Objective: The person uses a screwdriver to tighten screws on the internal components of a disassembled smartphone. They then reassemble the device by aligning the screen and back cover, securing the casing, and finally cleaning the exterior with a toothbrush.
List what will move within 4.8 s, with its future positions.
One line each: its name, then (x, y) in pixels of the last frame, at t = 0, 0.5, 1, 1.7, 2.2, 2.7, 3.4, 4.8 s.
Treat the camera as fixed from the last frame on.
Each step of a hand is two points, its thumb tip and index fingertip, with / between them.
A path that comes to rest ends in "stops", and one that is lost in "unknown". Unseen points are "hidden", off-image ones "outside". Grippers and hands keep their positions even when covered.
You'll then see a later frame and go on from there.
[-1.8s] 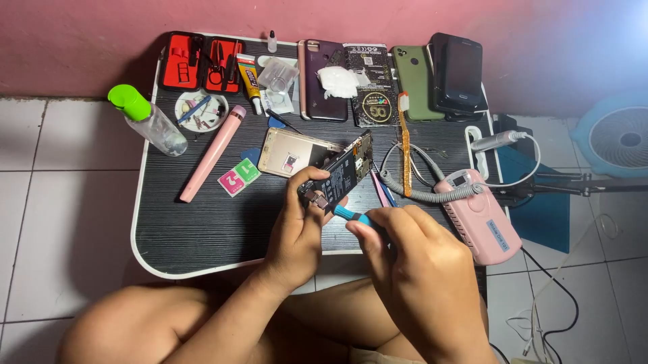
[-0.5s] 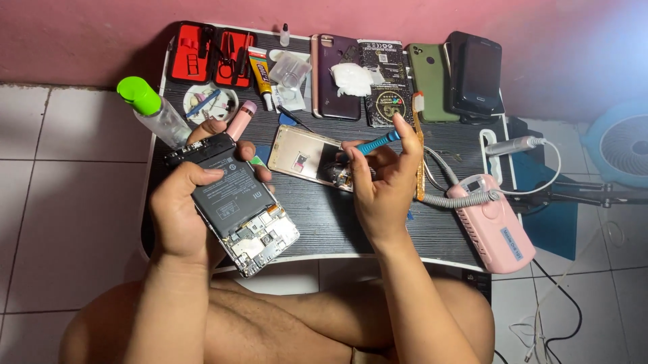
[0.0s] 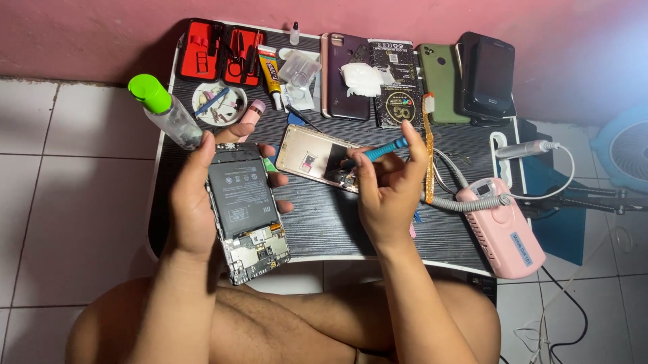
opened smartphone with exposed battery: (246, 210) (319, 250) (324, 230) (367, 291) outside (362, 250) (355, 251) (351, 255)
blue precision screwdriver: (379, 153) (401, 176) (410, 182) (480, 239) (559, 342) (471, 180) (450, 171) (443, 184)
left hand: (207, 137)/(254, 125) (335, 192)/(347, 188) (350, 214)/(358, 195) (411, 278)/(407, 272) (438, 345)/(435, 336) (399, 224)/(396, 220) (362, 196)/(367, 214) (365, 203)/(381, 210)
right hand: (363, 157)/(403, 126) (416, 176)/(446, 151) (423, 187)/(455, 146) (487, 250)/(559, 211) (572, 363)/outside (485, 180)/(558, 139) (460, 170)/(518, 150) (438, 184)/(509, 169)

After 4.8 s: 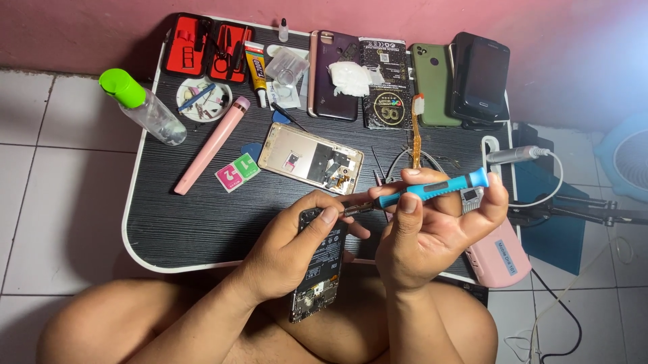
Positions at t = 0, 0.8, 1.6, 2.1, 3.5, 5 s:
blue precision screwdriver: (418, 193) (424, 197) (433, 197) (405, 208) (375, 222) (380, 224)
left hand: (336, 210)/(355, 218) (340, 225)/(349, 216) (322, 245)/(341, 172) (317, 236)/(336, 171) (321, 243)/(333, 169) (329, 232)/(345, 195)
right hand: (413, 193)/(486, 180) (417, 193)/(496, 190) (437, 199)/(509, 208) (405, 214)/(467, 217) (373, 228)/(433, 226) (390, 241)/(403, 217)

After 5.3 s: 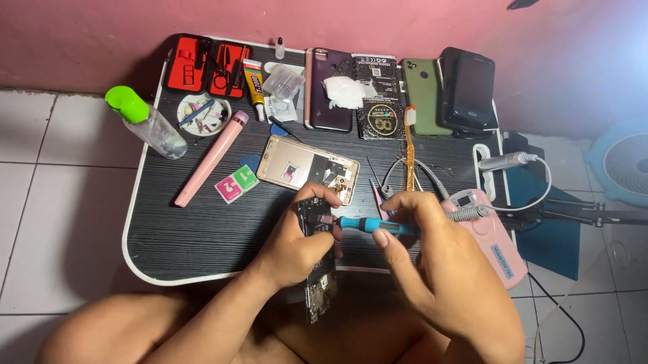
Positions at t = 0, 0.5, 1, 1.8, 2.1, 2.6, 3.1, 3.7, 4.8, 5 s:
opened smartphone with exposed battery: (319, 260) (319, 261) (321, 261) (232, 229) (221, 227) (235, 239) (296, 266) (291, 267) (304, 279) (304, 278)
blue precision screwdriver: (371, 224) (361, 229) (365, 230) (405, 155) (366, 154) (371, 153) (373, 176) (378, 185) (400, 198) (402, 198)
left hand: (325, 237)/(336, 209) (327, 237)/(331, 212) (326, 239)/(331, 214) (205, 161)/(243, 165) (191, 160)/(224, 167) (234, 173)/(241, 181) (306, 198)/(323, 202) (314, 212)/(317, 216) (324, 217)/(339, 219) (323, 216)/(340, 216)
right hand: (381, 239)/(389, 211) (380, 231)/(406, 254) (375, 248)/(381, 227) (422, 154)/(416, 137) (349, 166)/(399, 127) (356, 161)/(409, 128) (366, 182)/(419, 154) (365, 191)/(430, 157) (387, 203)/(459, 180) (389, 203)/(462, 181)

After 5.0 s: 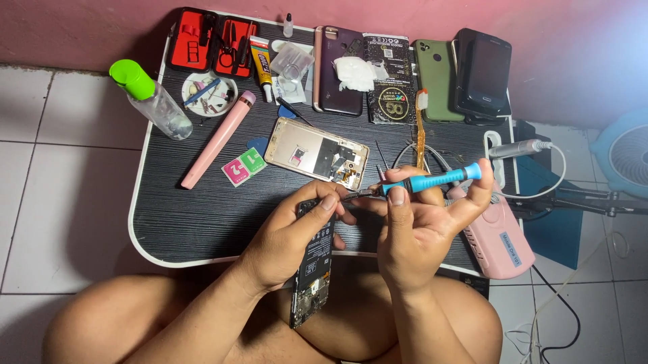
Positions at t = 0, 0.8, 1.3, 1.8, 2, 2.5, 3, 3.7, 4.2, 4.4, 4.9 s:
opened smartphone with exposed battery: (314, 262) (314, 264) (329, 270) (328, 270) (328, 270) (318, 275) (307, 267) (312, 262) (312, 261) (312, 260) (284, 231)
blue precision screwdriver: (416, 183) (432, 188) (390, 212) (375, 211) (375, 211) (373, 222) (374, 214) (380, 211) (393, 209) (394, 213) (409, 154)
left hand: (334, 200)/(351, 200) (346, 222)/(350, 204) (329, 244)/(330, 173) (328, 243)/(327, 168) (328, 243)/(327, 168) (330, 236)/(350, 206) (325, 224)/(322, 217) (331, 221)/(324, 214) (328, 222)/(331, 213) (330, 220)/(327, 211) (269, 189)/(278, 163)
right hand: (403, 188)/(479, 167) (420, 193)/(502, 180) (385, 214)/(465, 202) (377, 212)/(454, 198) (376, 213)/(454, 198) (392, 226)/(420, 216) (394, 220)/(390, 225) (388, 220)/(396, 224) (378, 224)/(388, 204) (376, 225)/(387, 200) (422, 175)/(416, 153)

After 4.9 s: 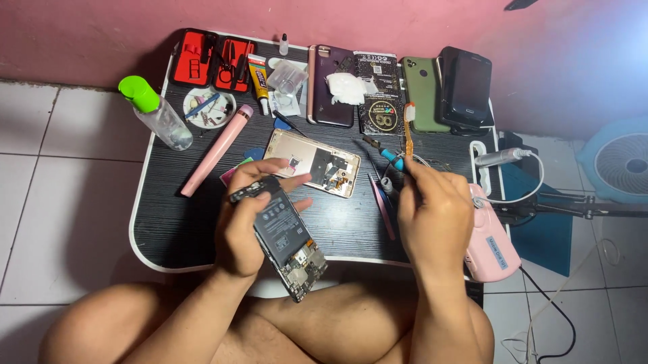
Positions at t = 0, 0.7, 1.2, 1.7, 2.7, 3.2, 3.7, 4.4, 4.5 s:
opened smartphone with exposed battery: (281, 235) (209, 216) (202, 181) (215, 188) (232, 153) (237, 150) (221, 157) (257, 206) (264, 201)
blue precision screwdriver: (393, 159) (378, 150) stops
gold phone back cover: (312, 164) (312, 164) (312, 164) (312, 164) (316, 166) (308, 167) (315, 160) (384, 208) (361, 233)
left hand: (267, 195)/(275, 171) (167, 182)/(189, 139) (154, 170)/(154, 123) (173, 178)/(171, 136) (197, 171)/(167, 156) (207, 169)/(189, 129) (186, 181)/(164, 144) (247, 227)/(237, 185) (251, 223)/(242, 180)
right hand: (411, 182)/(405, 162) (310, 161)/(315, 159) (295, 164)/(304, 163) (300, 157)/(302, 165) (332, 185)/(352, 147) (337, 195)/(348, 150) (340, 192)/(362, 151) (449, 193)/(446, 177) (430, 215)/(422, 195)

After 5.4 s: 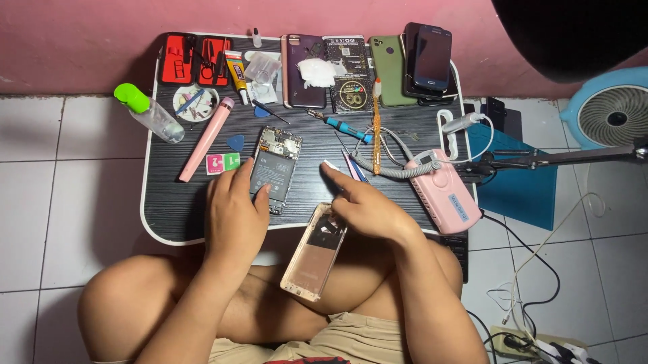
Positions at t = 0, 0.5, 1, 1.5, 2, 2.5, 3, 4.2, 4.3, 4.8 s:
gold phone back cover: (315, 251) (311, 217) (266, 195) (249, 210) (246, 187) (253, 164) (265, 146) (270, 131) stops
left hand: (265, 187)/(250, 161) (242, 189)/(247, 173) (280, 213)/(304, 206) (219, 190)/(280, 164) (252, 158)/(255, 132) (258, 130)/(280, 116) (257, 138)/(272, 131) (270, 149)/(279, 139) (272, 149)/(281, 140) (271, 152)/(283, 144)
right hand: (342, 208)/(323, 170) (353, 181)/(339, 179) (330, 196)/(327, 200) (312, 197)/(307, 184) (300, 172)/(300, 164) (289, 152)/(294, 134) (279, 142)/(283, 130) (287, 140)/(288, 136) (289, 141)/(290, 138) (293, 144)/(289, 138)

